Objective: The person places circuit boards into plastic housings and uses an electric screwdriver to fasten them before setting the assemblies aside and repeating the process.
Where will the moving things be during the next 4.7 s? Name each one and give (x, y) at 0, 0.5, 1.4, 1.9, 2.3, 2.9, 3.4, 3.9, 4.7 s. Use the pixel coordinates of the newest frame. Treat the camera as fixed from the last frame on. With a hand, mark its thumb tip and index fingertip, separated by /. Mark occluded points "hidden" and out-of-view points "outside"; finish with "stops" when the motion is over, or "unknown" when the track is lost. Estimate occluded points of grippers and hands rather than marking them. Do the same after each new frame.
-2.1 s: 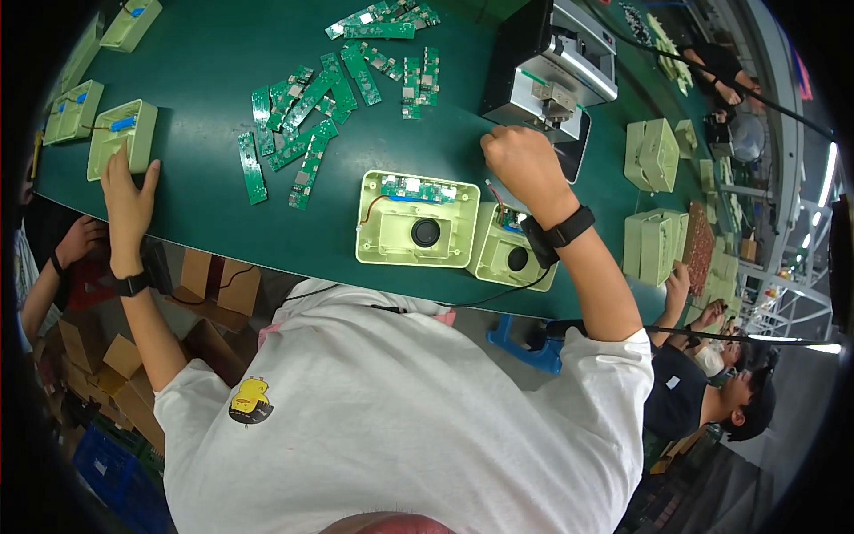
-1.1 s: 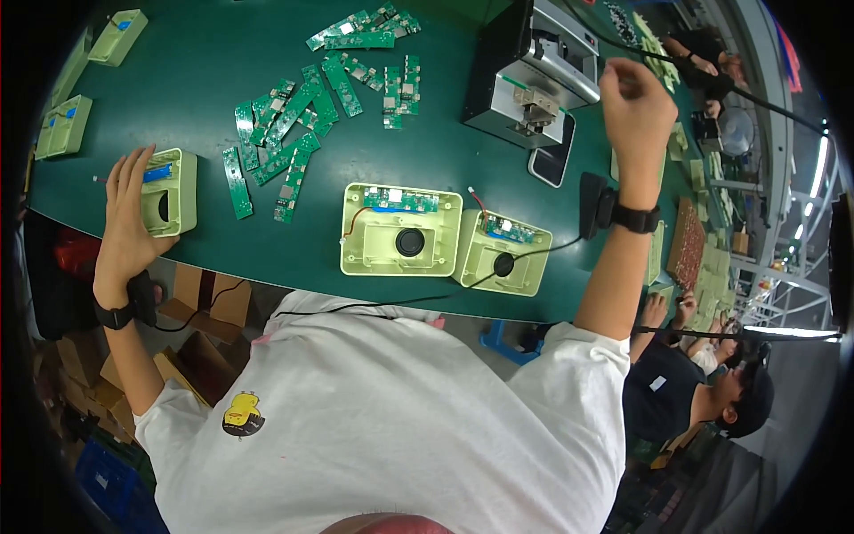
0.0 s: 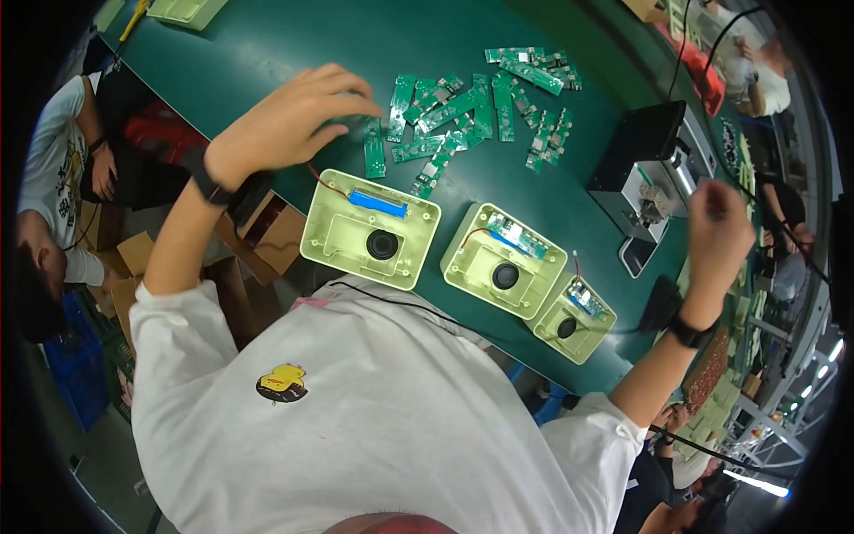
light green plastic housing: (371, 230) (371, 230) (361, 235) (372, 230) (391, 226) (382, 212) stops
light green plastic housing: (574, 319) (574, 319) (574, 319) (574, 319) (574, 319) (574, 319) (580, 319) (587, 304) (601, 287)
black electric screwdriver: hidden hidden hidden hidden hidden hidden hidden (764, 303) (722, 274)
green circuit board: (375, 148) (335, 113) (387, 163) (374, 194) (388, 197) stops
left hand: (337, 132)/(368, 112) (322, 130)/(328, 133) (350, 245)/(338, 184) (331, 225)/(348, 195) (350, 237)/(362, 194) (511, 314)/(574, 263) (537, 306)/(585, 273) (527, 296)/(570, 261) (535, 291)/(588, 230)
right hand: (692, 191)/(699, 183) (463, 218)/(457, 189) (414, 206)/(416, 202) (409, 216)/(415, 218) (508, 266)/(536, 271) (608, 394)/(614, 422) (672, 395)/(690, 361) (756, 354)/(748, 256) (701, 241)/(689, 238)

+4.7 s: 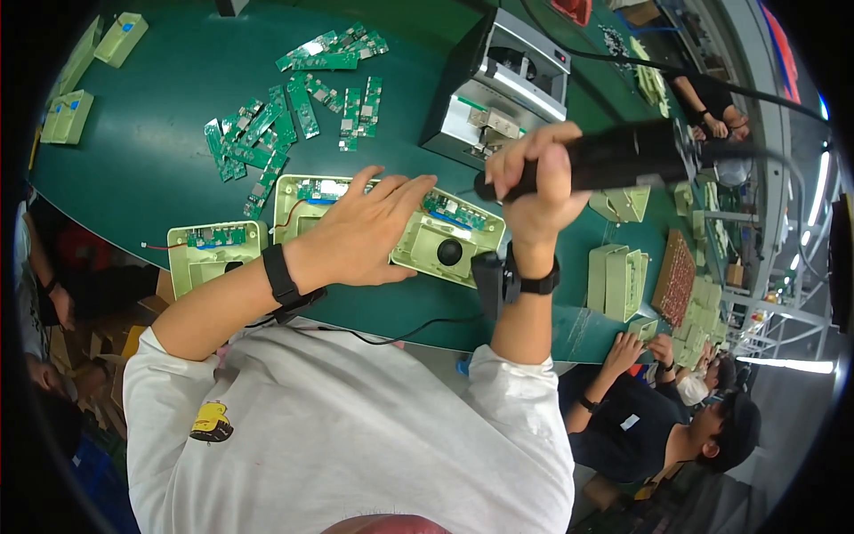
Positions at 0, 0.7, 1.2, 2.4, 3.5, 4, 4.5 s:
light green plastic housing: (320, 210) (320, 210) (320, 210) (320, 210) (418, 217) (415, 215) (442, 228)
light green plastic housing: (450, 239) (437, 237) (447, 240) (483, 264) (547, 282) stops
black electric screwdriver: (594, 163) (549, 180) (616, 133) (587, 203) (581, 184) (557, 184) (630, 150)
left hand: (406, 268)/(430, 183) (406, 265)/(428, 182) (409, 270)/(429, 180) (386, 268)/(434, 194) (389, 258)/(418, 193) (389, 256)/(418, 192) (388, 255)/(429, 164)
right hand: (536, 134)/(530, 139) (474, 175)/(478, 169) (566, 107)/(558, 110) (528, 182)/(546, 189) (512, 156)/(515, 161) (489, 167)/(494, 170) (598, 118)/(577, 119)

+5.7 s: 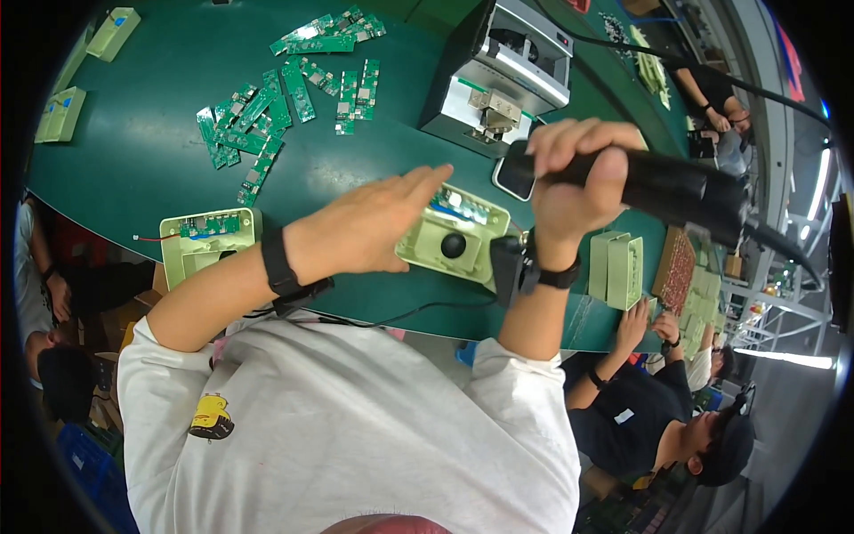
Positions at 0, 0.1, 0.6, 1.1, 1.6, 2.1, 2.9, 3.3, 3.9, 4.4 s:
light green plastic housing: (211, 244) (211, 244) (252, 249) (376, 214) (371, 212) (398, 188) (386, 191) (374, 185) (537, 283) (564, 286)
light green plastic housing: (452, 232) (460, 253) (466, 263) (466, 263) (466, 263) (466, 263) (466, 263) (466, 263) (466, 263) hidden
black electric screwdriver: (634, 182) (640, 144) (623, 158) (538, 178) (520, 175) (615, 122) (498, 120) (649, 260) (600, 367) (563, 264)
green circuit board: (211, 224) (211, 224) (251, 220) (383, 182) (381, 182) (404, 160) (390, 161) (375, 151) (535, 256) hidden
left hand: (401, 262)/(441, 168) (410, 280)/(453, 192) (242, 282)/(249, 196) (367, 253)/(382, 189) (355, 254)/(371, 180) (367, 222)/(378, 125) (375, 231)/(374, 128) (342, 235)/(336, 145) (479, 296)/(504, 252) (482, 249)/(505, 214)
right hand: (591, 147)/(573, 136) (605, 112)/(584, 107) (588, 122)/(562, 124) (450, 172)/(457, 160) (428, 170)/(441, 158) (601, 92)/(580, 96) (393, 123)/(411, 121) (650, 254)/(598, 215) (607, 352)/(589, 355) (576, 254)/(555, 267)

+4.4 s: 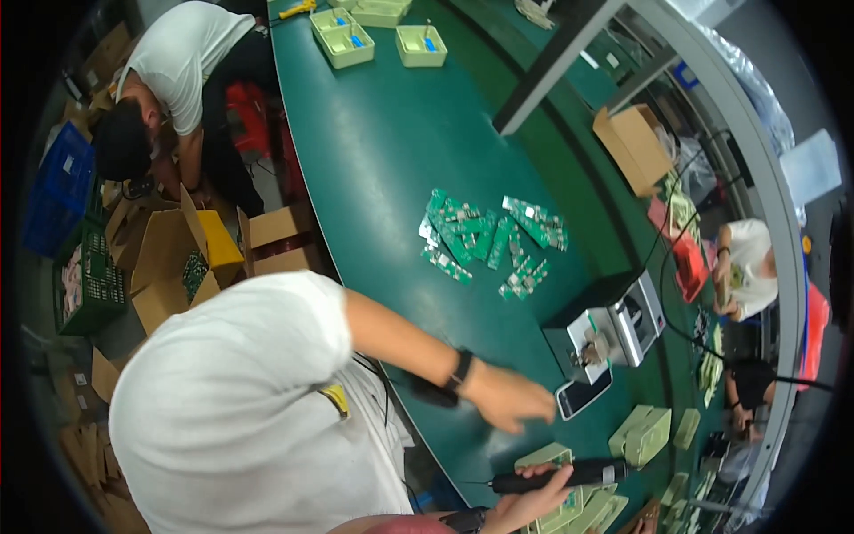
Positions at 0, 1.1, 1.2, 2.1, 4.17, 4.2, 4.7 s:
light green plastic housing: (334, 25) (334, 25) (331, 27) (309, 126) (411, 307) (411, 308) (406, 303)
light green plastic housing: (348, 45) (348, 45) (347, 52) (349, 186) (443, 410) stops
light green plastic housing: (420, 45) (420, 45) (420, 45) (420, 71) (509, 393) stops
left hand: (517, 430)/(549, 417) (352, 44)/(353, 37) (350, 48)/(354, 36) (332, 187)/(330, 187) (402, 282)/(423, 274) (400, 282)/(421, 275) (380, 278)/(407, 270)
right hand: (574, 472)/(553, 475) (566, 318)/(585, 316) (536, 240)/(562, 230) (412, 91)/(429, 91) (439, 342)/(446, 343) (432, 340)/(439, 341) (423, 321)/(424, 322)

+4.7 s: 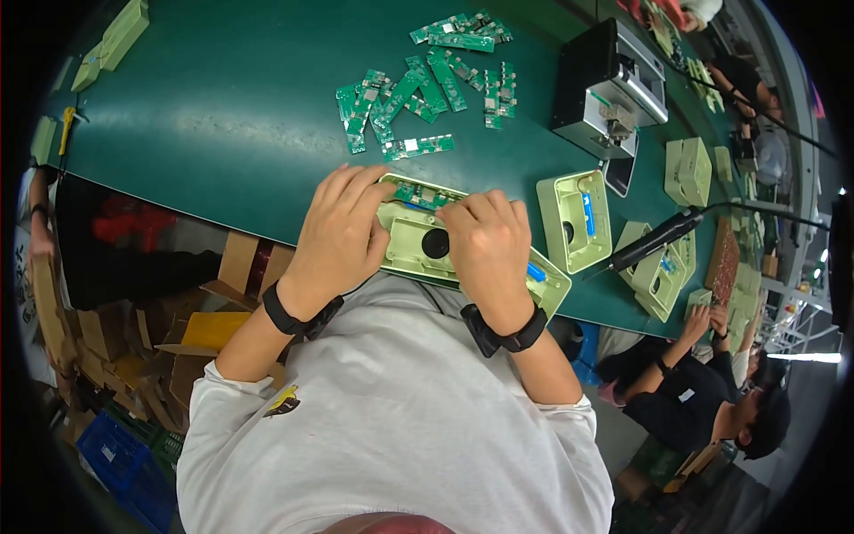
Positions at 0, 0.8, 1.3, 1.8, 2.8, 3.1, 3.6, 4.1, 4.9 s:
light green plastic housing: (575, 220) (567, 195) (589, 189) (570, 204) (576, 200) stops
green circuit board: (351, 116) (345, 113) (574, 176) (576, 178) (575, 176) (590, 179) (581, 178) stops
green circuit board: (507, 89) (507, 89) (507, 89) (507, 89) (507, 89) (501, 96) (587, 313) (584, 290) (547, 260)
left hand: (370, 220)/(387, 190) (343, 109)/(331, 86) (571, 207)/(581, 162) (523, 210)/(567, 169) (495, 110)/(514, 100) (485, 84)/(495, 83) (574, 311)/(597, 273) (480, 297)/(532, 244) (491, 299)/(509, 245)
right hand: (445, 218)/(447, 217) (555, 222)/(596, 166) (575, 202)/(585, 187) (577, 200)/(580, 199) (590, 194)/(596, 189) (592, 204)/(599, 197) (564, 297)/(582, 288) (560, 298)/(581, 296) (545, 273)/(552, 272)

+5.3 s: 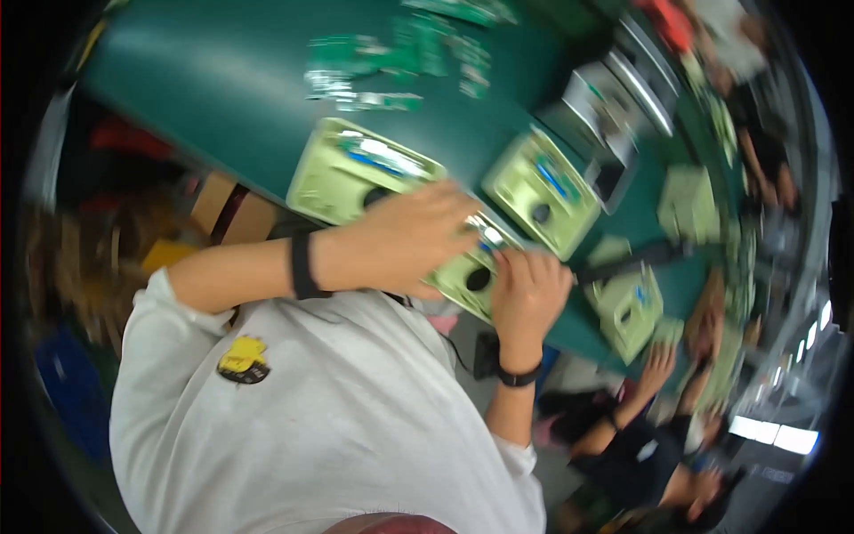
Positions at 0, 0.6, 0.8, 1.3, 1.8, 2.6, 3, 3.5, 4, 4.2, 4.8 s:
light green plastic housing: (470, 267) (504, 264) (492, 264) stops
black electric screwdriver: (634, 262) (654, 259) (670, 276) (735, 184) (691, 175) (724, 177) (699, 202) (679, 206) (684, 192) (724, 173) (625, 280)
green circuit board: (486, 235) (509, 238) stops
left hand: (437, 287)/(474, 234) (484, 296)/(509, 234) (488, 263)/(511, 202) (505, 211)/(559, 152) (498, 205)/(546, 121) (492, 198)/(538, 119) (491, 195)/(536, 117) (491, 196)/(536, 118) (496, 211)/(548, 129) (489, 211)/(546, 145) (486, 191)/(544, 141)
right hand: (501, 256)/(508, 256) (642, 244)/(659, 269) (669, 263)/(670, 265) (738, 147)/(725, 144) (670, 138)/(661, 134) (707, 135)/(702, 135) (689, 170)/(682, 167) (657, 170)/(657, 169) (671, 163)/(667, 161) (717, 138)/(713, 139) (563, 288)/(581, 240)

